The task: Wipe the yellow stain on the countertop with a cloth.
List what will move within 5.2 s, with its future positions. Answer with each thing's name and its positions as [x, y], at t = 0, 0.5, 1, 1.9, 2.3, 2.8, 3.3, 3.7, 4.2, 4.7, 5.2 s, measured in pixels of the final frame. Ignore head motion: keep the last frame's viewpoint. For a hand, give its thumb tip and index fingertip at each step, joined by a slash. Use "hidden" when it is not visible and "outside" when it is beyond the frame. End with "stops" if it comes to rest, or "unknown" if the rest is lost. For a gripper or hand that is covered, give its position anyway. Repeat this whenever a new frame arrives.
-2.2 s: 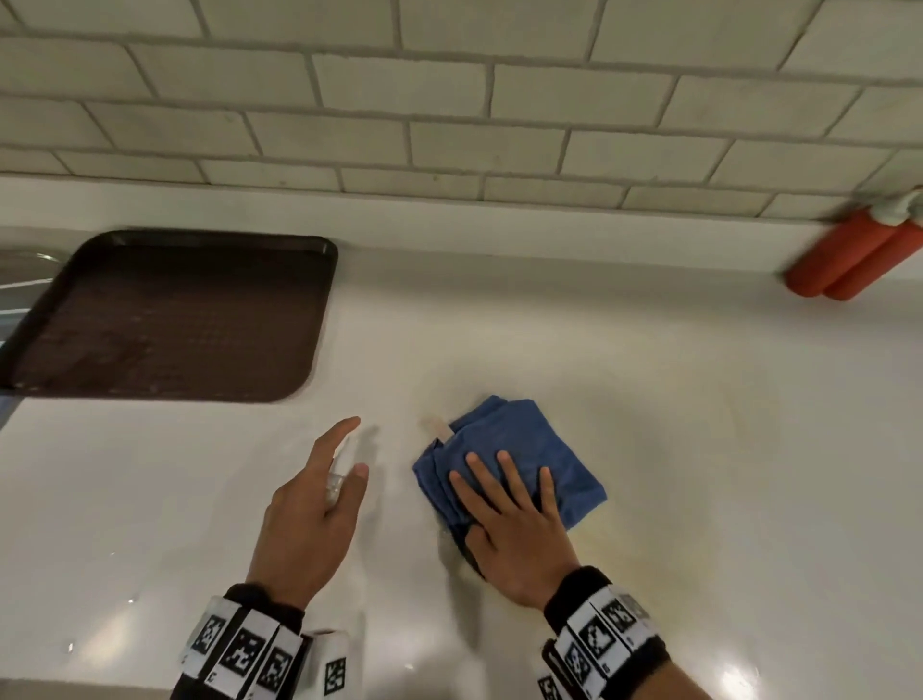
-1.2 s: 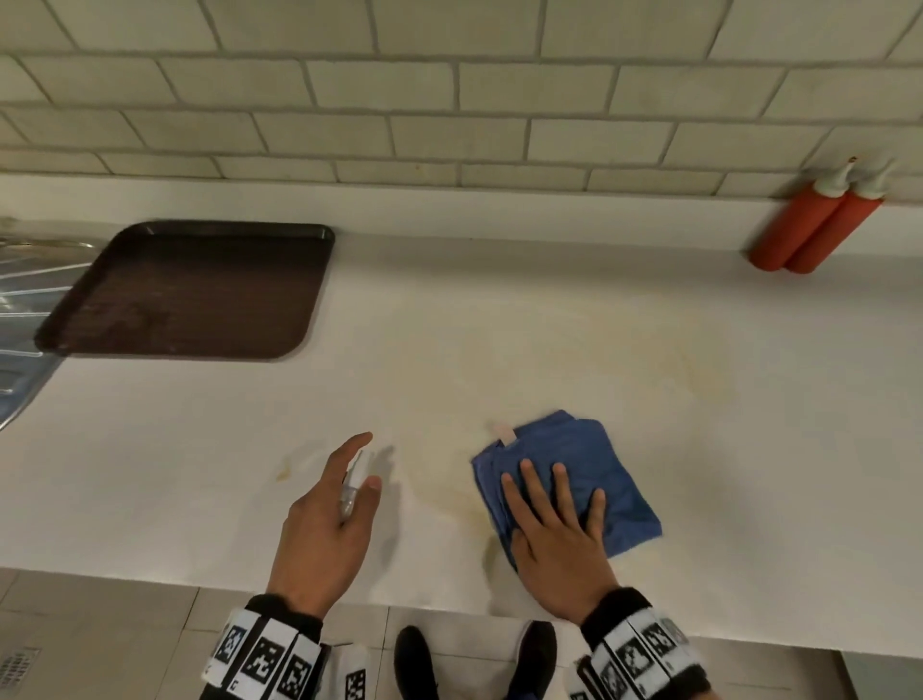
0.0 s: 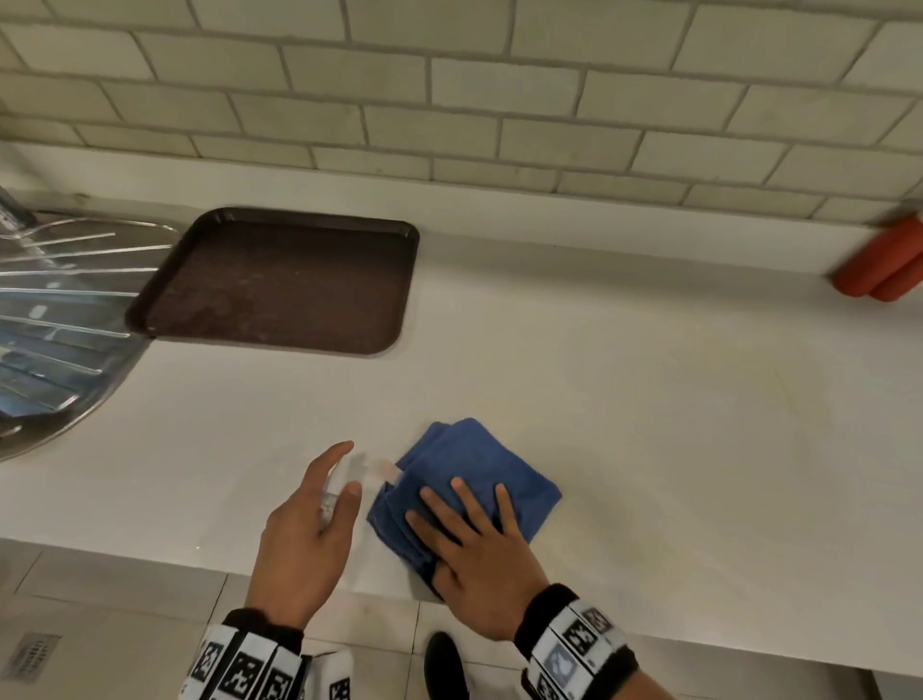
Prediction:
blue cloth: [463, 491] [693, 487] [781, 396] [793, 364] [722, 303] [714, 373] [660, 291] [631, 378] [674, 385] [695, 398] [841, 389]
small clear spray bottle: [335, 489] [504, 441] [602, 380] [638, 350] [629, 328] [616, 322] [546, 305] [499, 268] [512, 241] [676, 241] [707, 253]
left hand: [356, 483]/[353, 442] [525, 438]/[531, 397] [616, 378]/[617, 359] [648, 344]/[653, 329] [641, 324]/[640, 301] [629, 321]/[630, 297] [559, 303]/[558, 276] [510, 267]/[508, 247] [519, 244]/[517, 234] [685, 243]/[681, 235] [719, 255]/[717, 244]
right hand: [438, 573]/[423, 529] [643, 520]/[638, 469] [725, 405]/[726, 370] [745, 377]/[738, 349] [679, 323]/[671, 296] [690, 420]/[668, 393] [618, 311]/[613, 286] [601, 437]/[586, 398] [640, 428]/[627, 390] [656, 438]/[648, 408] [794, 393]/[782, 366]

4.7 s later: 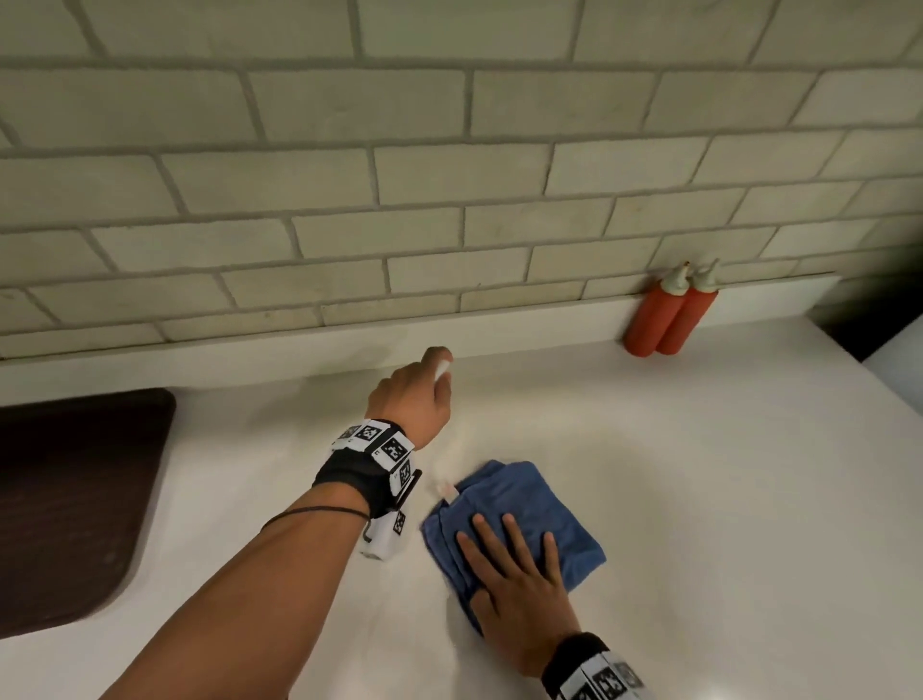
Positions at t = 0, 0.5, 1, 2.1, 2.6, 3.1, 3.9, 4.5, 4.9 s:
blue cloth: [512, 531] [642, 481] [498, 414] [395, 508] [326, 434] [380, 544] [627, 664] outside [443, 656]
small clear spray bottle: [440, 374] [475, 380] [378, 416] [175, 529] [89, 597] [145, 617] outside outside outside
left hand: [447, 376]/[446, 364] [485, 381]/[485, 365] [390, 412]/[388, 391] [194, 516]/[189, 484] [114, 578]/[115, 539] [176, 600]/[174, 560] outside/[327, 670] outside outside
right hand: [476, 602]/[468, 556] [600, 501]/[591, 462] [460, 448]/[451, 419] [351, 564]/[357, 516] [285, 478]/[284, 442] [342, 619]/[335, 559] outside/[560, 672] outside [349, 693]/[398, 613]

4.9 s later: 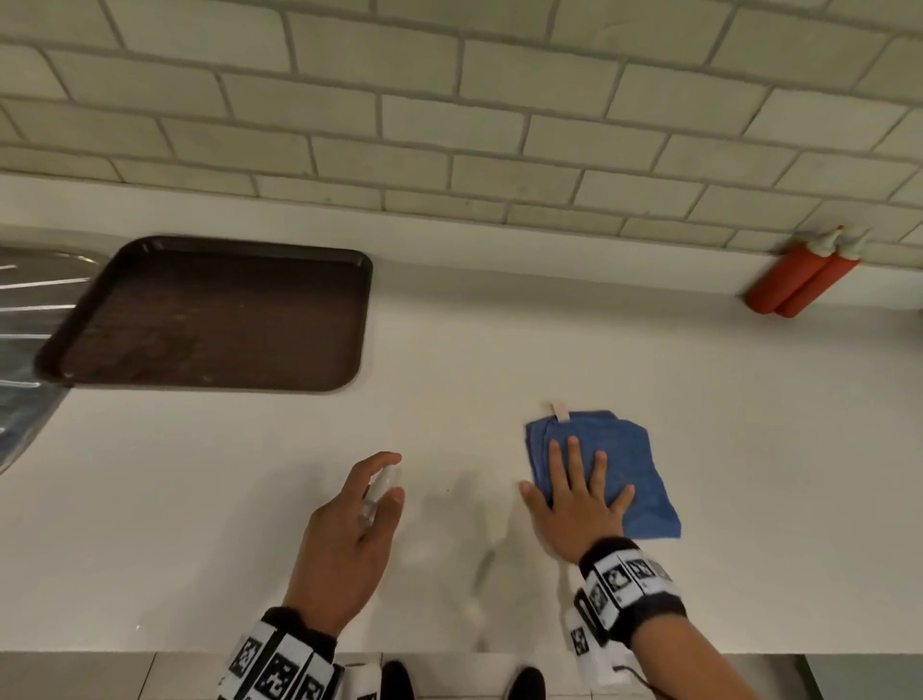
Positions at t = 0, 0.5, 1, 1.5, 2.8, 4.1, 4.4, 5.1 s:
blue cloth: [601, 472] [527, 561] [622, 546] [670, 581] [420, 538] [622, 352] [601, 388] [508, 375]
small clear spray bottle: [376, 494] [355, 518] [453, 546] [517, 597] [276, 534] [531, 353] [510, 322] [437, 314]
left hand: [399, 492]/[406, 462] [380, 516]/[389, 485] [476, 546]/[488, 513] [535, 593]/[548, 562] [303, 522]/[305, 491] [543, 349]/[541, 328] [524, 318]/[519, 296] [450, 311]/[445, 288]
right hand: [527, 481]/[558, 443] [476, 650]/[480, 589] [559, 587]/[563, 553] [652, 598]/[649, 554] [386, 581]/[405, 532] [594, 353]/[605, 332] [581, 399]/[585, 364] [485, 390]/[487, 354]

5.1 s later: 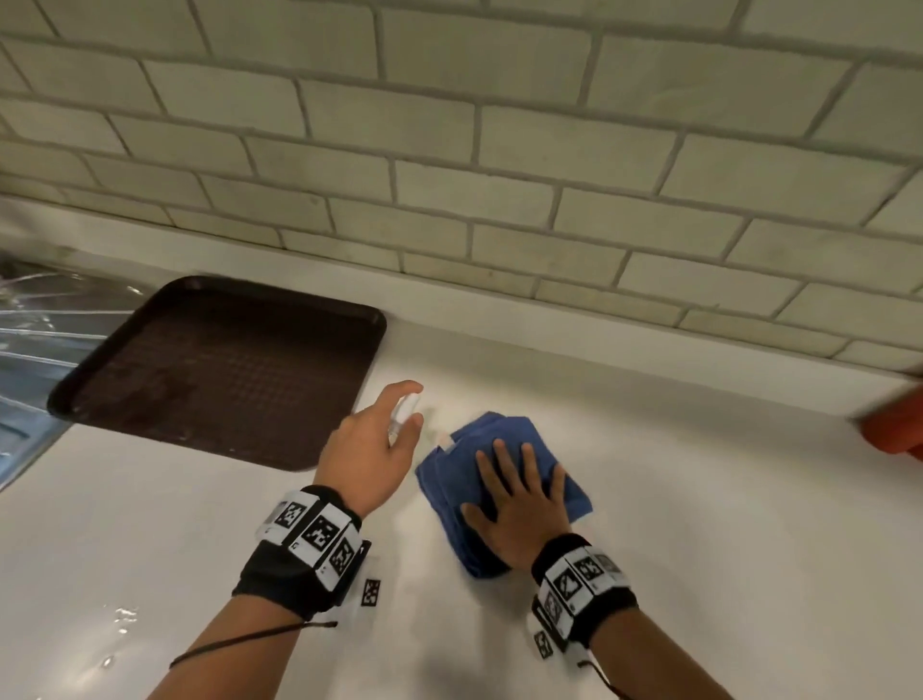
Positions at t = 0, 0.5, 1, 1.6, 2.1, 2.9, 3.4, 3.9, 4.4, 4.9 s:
blue cloth: [499, 486] [521, 406] [788, 555] [883, 629] outside outside [848, 499] [709, 495] [573, 422] [548, 388]
small clear spray bottle: [402, 417] [413, 415] [588, 458] [635, 489] [700, 516] [673, 517] [612, 462] [534, 399] [450, 410] [358, 404]
left hand: [418, 416]/[420, 385] [429, 416]/[435, 385] [604, 461]/[612, 430] [655, 495]/[665, 464] [723, 524]/[740, 496] [693, 525]/[706, 497] [629, 467]/[638, 442] [551, 402]/[550, 370] [467, 411]/[470, 379] [374, 405]/[382, 375]
right hand: [464, 503]/[483, 453] [488, 412]/[509, 380] [742, 550]/[771, 512] outside outside [888, 607]/[873, 594] [782, 493]/[805, 466] [665, 514]/[665, 474] [529, 439]/[542, 407] [500, 397]/[522, 372]

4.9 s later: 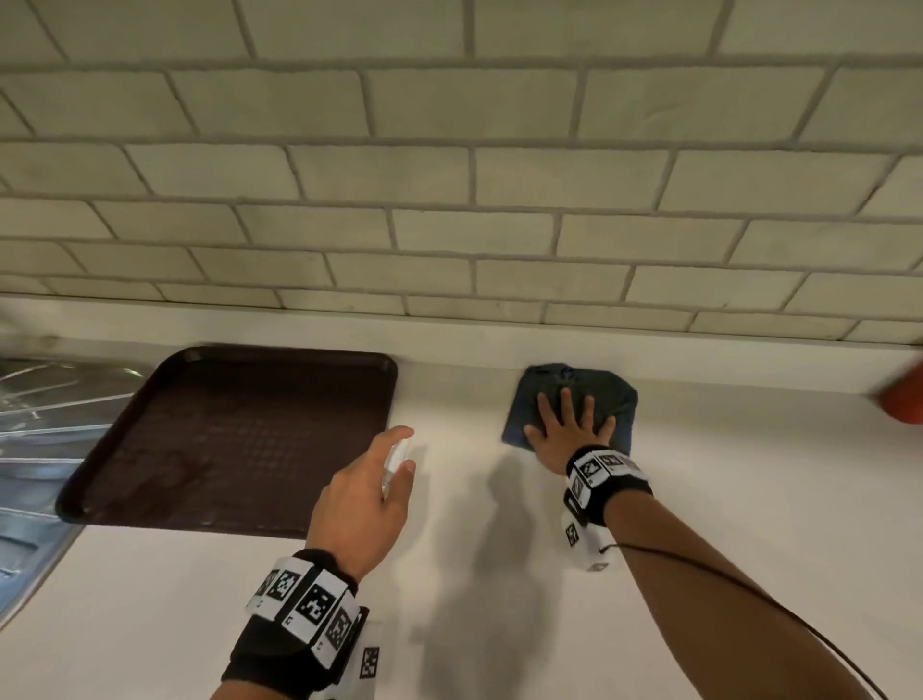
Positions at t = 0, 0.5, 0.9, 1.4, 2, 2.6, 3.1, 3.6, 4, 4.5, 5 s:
blue cloth: [571, 410] [568, 541] [555, 507] [532, 620] outside outside outside outside outside outside [881, 534]
small clear spray bottle: [394, 462] [366, 462] [337, 538] [245, 653] outside outside [679, 648] [824, 596] [911, 578] [882, 529] [749, 462]
left hand: [410, 461]/[412, 428] [377, 465]/[383, 444] [352, 534]/[360, 511] [268, 645]/[277, 606] outside outside [709, 663]/[699, 586] [849, 609]/[859, 555] outside [900, 536]/[895, 500] [762, 469]/[751, 421]
right hand: [525, 426]/[540, 396] [520, 561]/[542, 515] [507, 530]/[527, 486] [477, 652]/[505, 584] outside outside outside outside outside outside [831, 557]/[817, 509]

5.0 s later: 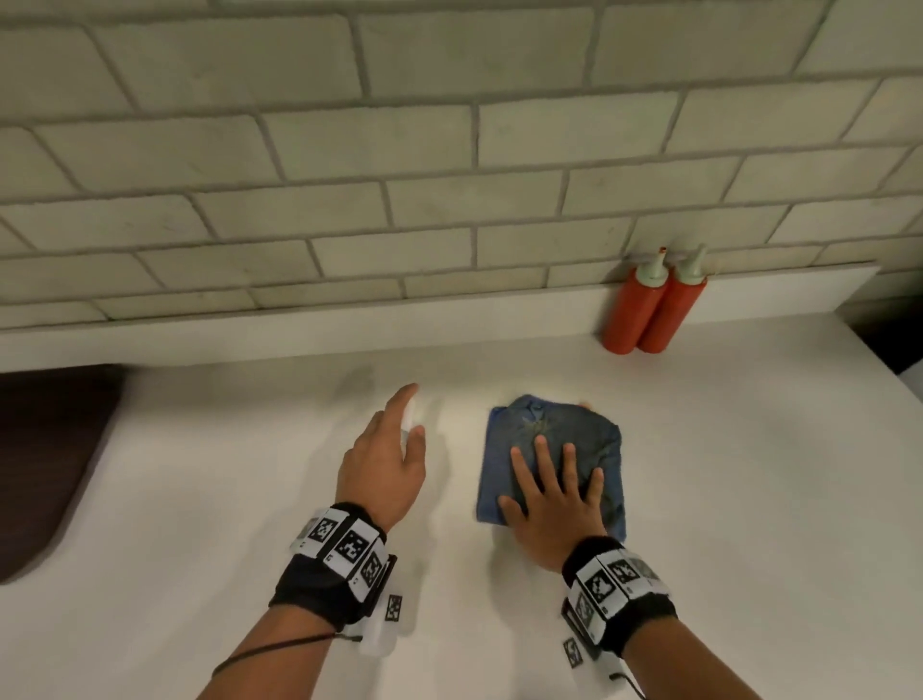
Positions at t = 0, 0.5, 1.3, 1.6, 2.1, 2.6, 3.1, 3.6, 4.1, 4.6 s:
blue cloth: [552, 463] [491, 416] [309, 462] [280, 397] [228, 398] [198, 415] [256, 465] [368, 556] [556, 566] [573, 467]
small clear spray bottle: [408, 423] [345, 391] [133, 441] [86, 461] [42, 472] [33, 485] [39, 483] [108, 444] [266, 439] [346, 474]
left hand: [418, 427]/[413, 382] [354, 396]/[351, 369] [145, 443]/[140, 405] [96, 463]/[94, 426] [53, 475]/[54, 437] [42, 490]/[46, 451] [58, 481]/[55, 442] [122, 444]/[126, 417] [281, 440]/[285, 407] [361, 474]/[361, 436]
right hand: [502, 494]/[516, 449] [441, 443]/[461, 405] [251, 506]/[286, 455] [231, 434]/[256, 394] [181, 436]/[205, 395] [146, 459]/[171, 414] [203, 504]/[237, 454] [297, 619]/[337, 568] [499, 594]/[534, 531] [517, 493]/[538, 449]

